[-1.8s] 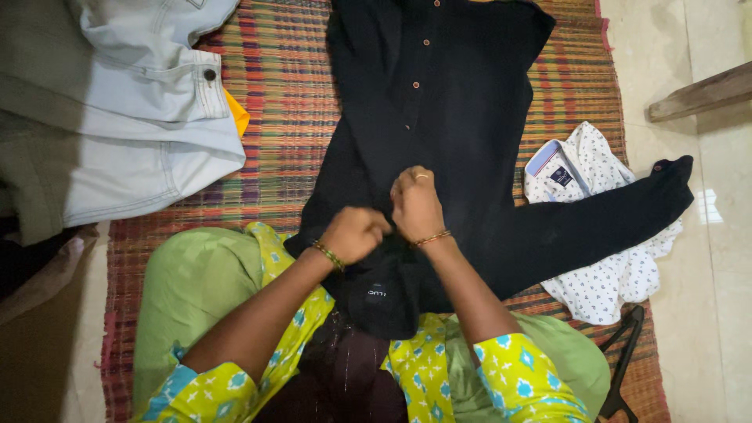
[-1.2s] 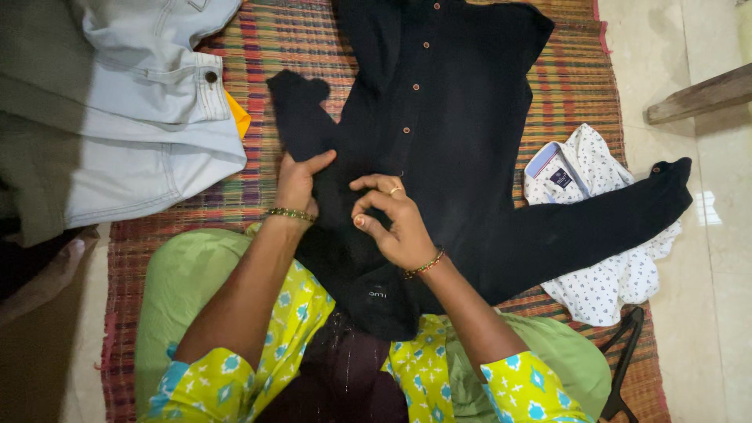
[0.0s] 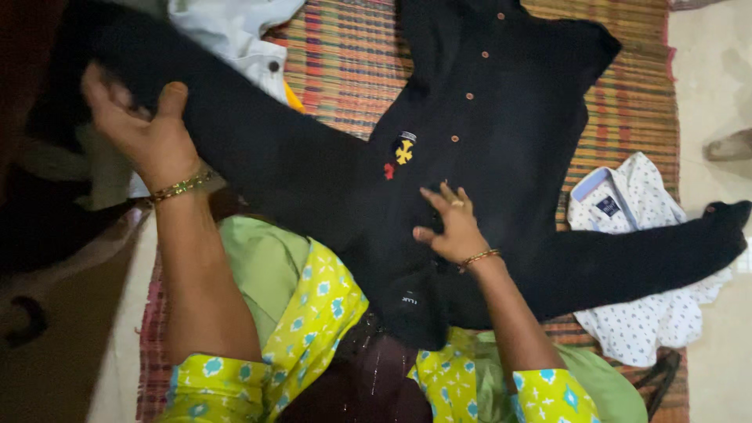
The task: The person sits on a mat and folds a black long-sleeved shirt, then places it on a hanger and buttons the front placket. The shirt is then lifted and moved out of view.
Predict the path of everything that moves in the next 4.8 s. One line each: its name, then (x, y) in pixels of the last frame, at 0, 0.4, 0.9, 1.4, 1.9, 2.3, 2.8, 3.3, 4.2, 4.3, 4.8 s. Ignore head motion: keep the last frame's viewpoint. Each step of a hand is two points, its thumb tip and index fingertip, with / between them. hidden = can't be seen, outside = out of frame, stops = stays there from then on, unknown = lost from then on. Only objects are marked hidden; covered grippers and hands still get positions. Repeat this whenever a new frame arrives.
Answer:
black long-sleeved shirt: (470, 176) (460, 173) (465, 173) (451, 175) (456, 166) (459, 159) (469, 134) (451, 147) (448, 173) stops
left hand: (183, 95)/(109, 70) (136, 125)/(119, 134) (371, 163)/(367, 133) (312, 174)/(316, 138) (376, 164)/(371, 113) (379, 117)/(364, 85) (379, 114)/(379, 100) (364, 106)/(359, 96) (409, 155)/(404, 112) (411, 153)/(404, 111) (412, 150)/(398, 107)
right hand: (415, 234)/(422, 189) (409, 253)/(407, 208) (410, 254)/(407, 208) (423, 241)/(421, 205) (471, 209)/(483, 178) (474, 123)/(478, 111) (416, 4)/(418, 3) outside (472, 0)/outside (472, 5)/outside (481, 17)/outside

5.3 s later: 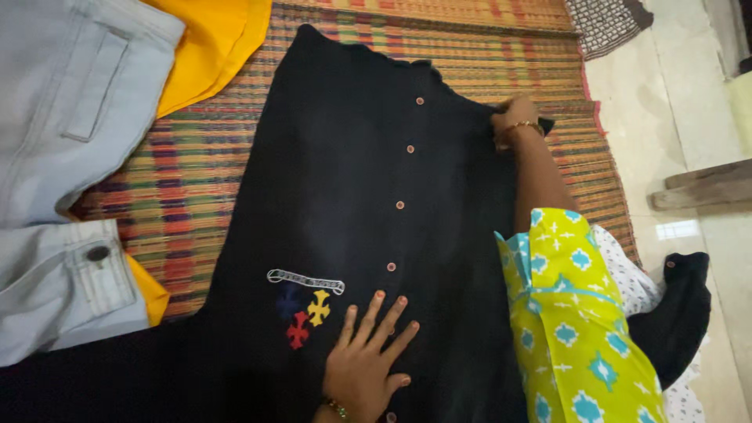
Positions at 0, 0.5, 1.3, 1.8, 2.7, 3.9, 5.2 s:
black long-sleeved shirt: (382, 276) (388, 275) (391, 275) (394, 280) (371, 271) (380, 276) (409, 296)
left hand: (416, 381)/(423, 320) (419, 381)/(425, 322) (422, 381)/(429, 322) (421, 384)/(427, 326) (421, 369)/(415, 327) (396, 368)/(400, 315) (315, 414)/(270, 387)
right hand: (498, 121)/(505, 110) (543, 108)/(554, 86) (521, 127)/(529, 116) (461, 126)/(495, 82) (288, 62)/(293, 37) (415, 307)/(424, 265) outside

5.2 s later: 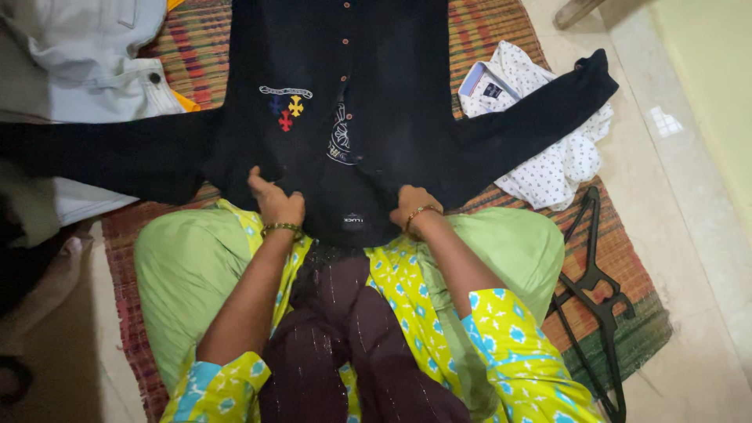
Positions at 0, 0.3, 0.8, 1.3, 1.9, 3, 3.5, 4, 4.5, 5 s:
black plastic hanger: (593, 343) (593, 343) (593, 343) (593, 343) (593, 343) (593, 343) (593, 343) (593, 343) (593, 343) (553, 325)
left hand: (293, 192)/(258, 171) (329, 193)/(293, 167) (297, 191)/(282, 169) (293, 197)/(288, 183) (306, 200)/(293, 179) (204, 172)/(195, 170) (251, 161)/(248, 143) (407, 198)/(410, 190) (591, 287)/(598, 263) (536, 324)/(556, 300)
right hand: (393, 216)/(406, 203) (385, 207)/(405, 196) (412, 200)/(424, 194) (406, 210)/(412, 207) (403, 200)/(419, 189) (372, 220)/(378, 195) (404, 183)/(417, 168) (489, 160)/(497, 158) (565, 263)/(570, 258) (560, 335)/(579, 334)

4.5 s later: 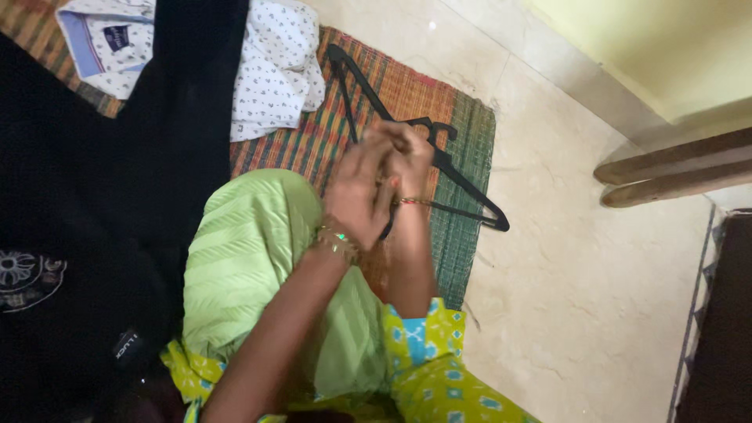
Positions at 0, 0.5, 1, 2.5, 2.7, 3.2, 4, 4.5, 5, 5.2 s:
black long-sleeved shirt: (71, 211) (71, 211) (71, 211) (71, 211) (71, 211) (71, 211) (71, 211) outside outside outside
black plastic hanger: (452, 182) (425, 181) (429, 174) (79, 328) outside outside outside outside outside outside
left hand: (394, 174)/(385, 138) (395, 220)/(397, 179) (395, 222)/(386, 176) outside outside outside (16, 347)/outside (16, 373)/outside (13, 383)/outside (12, 374)/outside
right hand: (379, 136)/(379, 126) (439, 179)/(451, 164) (447, 186)/(459, 179) (228, 249)/(208, 199) (87, 313)/outside outside (75, 320)/(46, 316) (167, 231)/(183, 210) (175, 224)/(166, 213) (146, 228)/(135, 215)

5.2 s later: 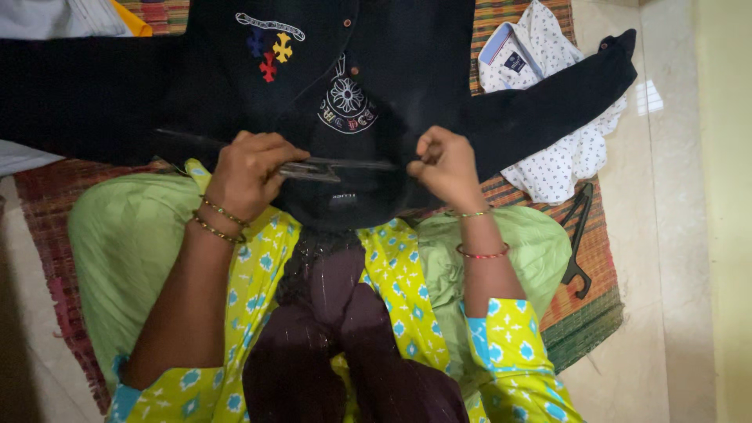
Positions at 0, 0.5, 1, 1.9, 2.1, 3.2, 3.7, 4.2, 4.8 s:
black long-sleeved shirt: (335, 71) (322, 68) (320, 64) (335, 58) (335, 53) (342, 69) (341, 72) stops
black plastic hanger: (294, 167) (348, 180) (326, 155) (346, 150) (348, 150) (334, 212) (350, 223) stops
left hand: (284, 172)/(305, 155) (362, 193)/(374, 182) (364, 180)/(363, 175) (278, 137)/(268, 111) (274, 129)/(260, 118) (311, 128)/(296, 118) (323, 153)/(309, 141) (333, 154)/(323, 151) (333, 152)/(325, 152)
right hand: (414, 169)/(426, 159) (383, 172)/(389, 163) (340, 202)/(345, 129) (359, 172)/(347, 124) (359, 175)/(343, 127) (340, 211)/(317, 187) (374, 197)/(379, 179) (377, 143)/(369, 167) (353, 174)/(349, 172)

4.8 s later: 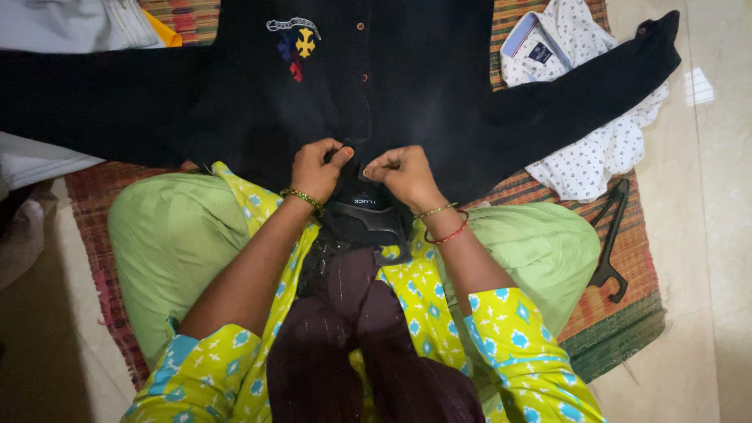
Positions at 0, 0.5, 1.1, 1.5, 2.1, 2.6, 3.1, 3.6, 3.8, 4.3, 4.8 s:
left hand: (351, 151)/(344, 151) (355, 154)/(345, 151) (359, 161)/(355, 153) (360, 164)/(356, 157) (362, 163)/(358, 155) (359, 152)/(359, 161) (369, 170)/(362, 158) (369, 176)/(367, 157) (369, 176)/(367, 159) (376, 183)/(362, 152) (358, 162)/(351, 150)
right hand: (370, 172)/(367, 170) (366, 165)/(372, 165) (372, 157)/(373, 162) (370, 161)/(373, 164) (372, 159)/(374, 162) (378, 163)/(378, 165) (379, 163)/(377, 158) (378, 163)/(375, 161) (377, 163)/(374, 160) (374, 168)/(375, 160) (375, 162)/(379, 151)

